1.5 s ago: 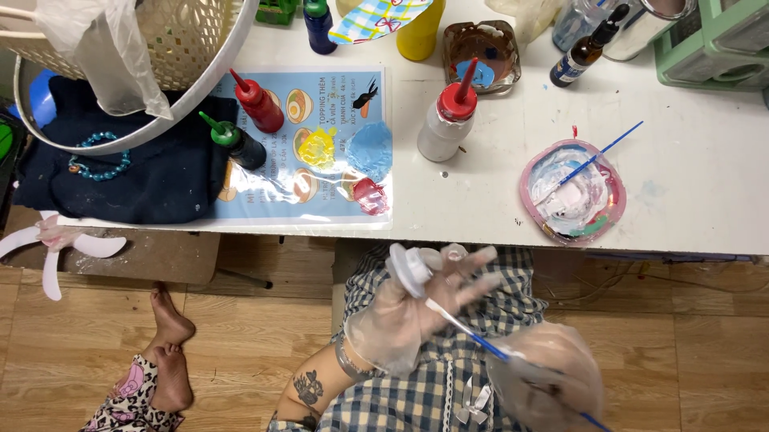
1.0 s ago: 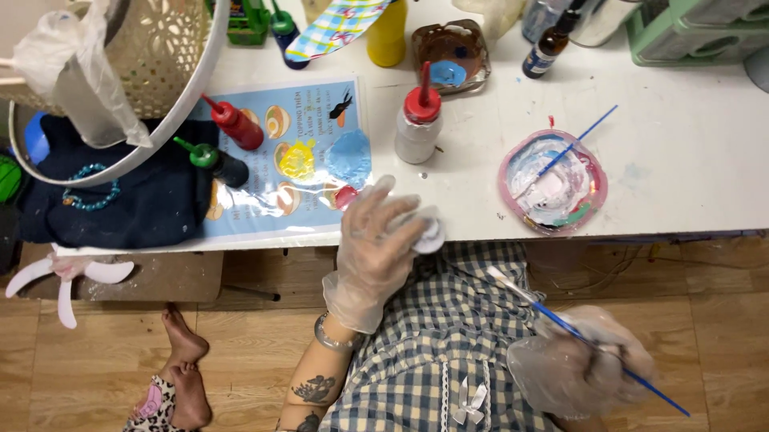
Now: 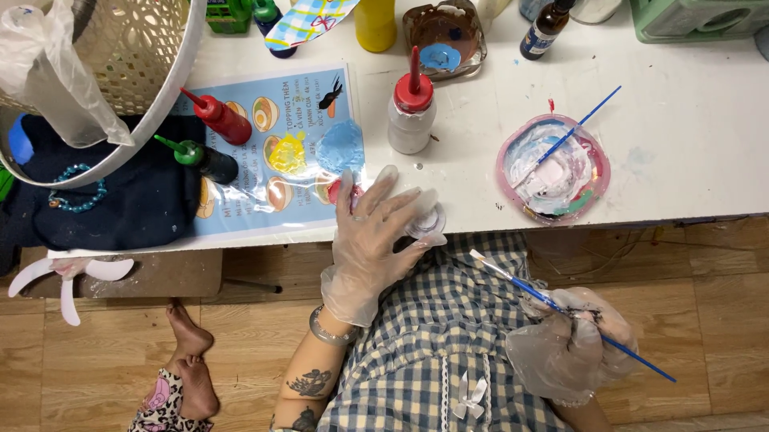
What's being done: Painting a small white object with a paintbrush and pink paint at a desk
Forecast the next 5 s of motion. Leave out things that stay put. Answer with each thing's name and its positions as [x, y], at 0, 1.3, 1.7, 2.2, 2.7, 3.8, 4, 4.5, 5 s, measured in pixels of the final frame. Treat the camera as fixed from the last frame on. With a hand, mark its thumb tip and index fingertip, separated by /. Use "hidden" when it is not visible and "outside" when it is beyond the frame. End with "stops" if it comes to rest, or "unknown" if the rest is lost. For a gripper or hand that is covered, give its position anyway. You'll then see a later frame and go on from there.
blue paintbrush: [570, 316] [635, 229] [626, 267] [491, 261] [497, 265] [482, 254] [497, 260] [510, 259] [512, 258]
left hand: [442, 236]/[425, 196] [437, 241]/[393, 185] [438, 241]/[395, 184] [433, 240]/[401, 183] stops
right hand: [581, 310]/[583, 311] [638, 219]/[633, 217] [613, 256]/[588, 242] [483, 255]/[484, 255] [480, 258]/[481, 252] [477, 254]/[482, 259] [481, 251]/[486, 260] [500, 253]/[491, 253] [487, 238]/[496, 241]

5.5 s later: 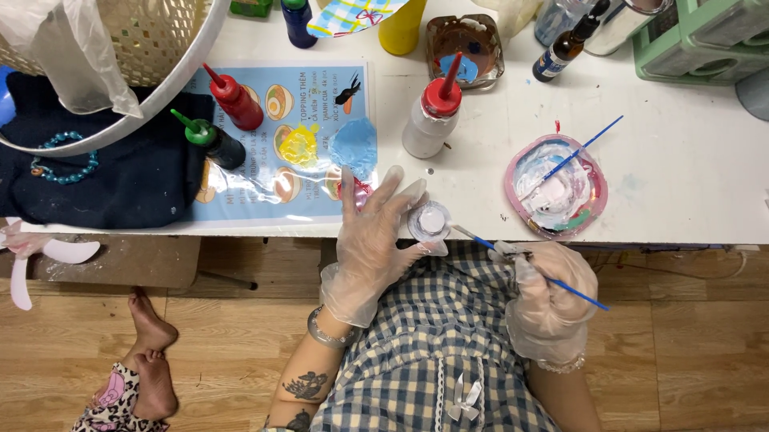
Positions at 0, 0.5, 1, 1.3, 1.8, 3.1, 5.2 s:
small round white object: [429, 222] [430, 220] [430, 219] [431, 220] [431, 220] [430, 221] [421, 206]
blue paintbrush: [529, 268] [515, 267] [506, 267] [528, 278] [523, 274] [517, 261] [470, 184]
left hand: [441, 246]/[417, 189] [440, 243]/[419, 191] [441, 243]/[419, 190] [446, 246]/[419, 189] [440, 244]/[418, 194] [440, 244]/[417, 196] [428, 235]/[415, 182]
right hand: [527, 258]/[521, 270] [504, 261]/[509, 268] [497, 266]/[501, 265] [522, 272]/[508, 273] [510, 263]/[508, 271] [513, 257]/[509, 260] [481, 167]/[461, 152]

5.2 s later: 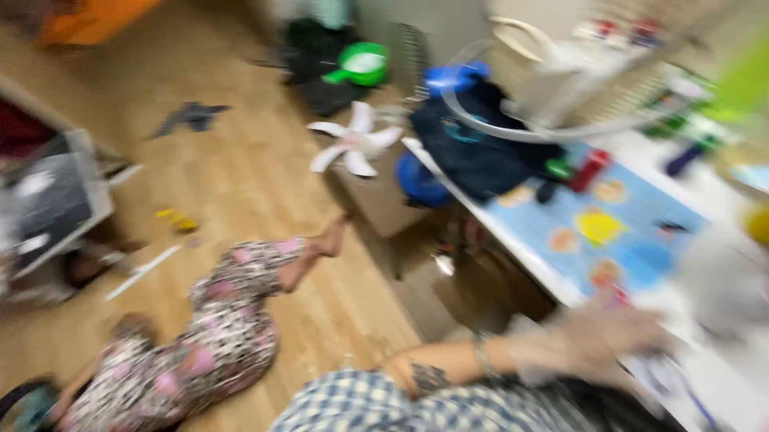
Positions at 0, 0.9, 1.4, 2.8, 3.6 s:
small round white object: [658, 372] [661, 370] [661, 371] [681, 362] [681, 362]
blue paintbrush: [703, 410] outside outside outside outside
left hand: [644, 399]/[678, 349] [647, 396]/[682, 340] [652, 401]/[681, 342] [684, 403]/[709, 339] [688, 393]/[689, 380]
right hand: [737, 411]/[721, 376] outside outside outside outside

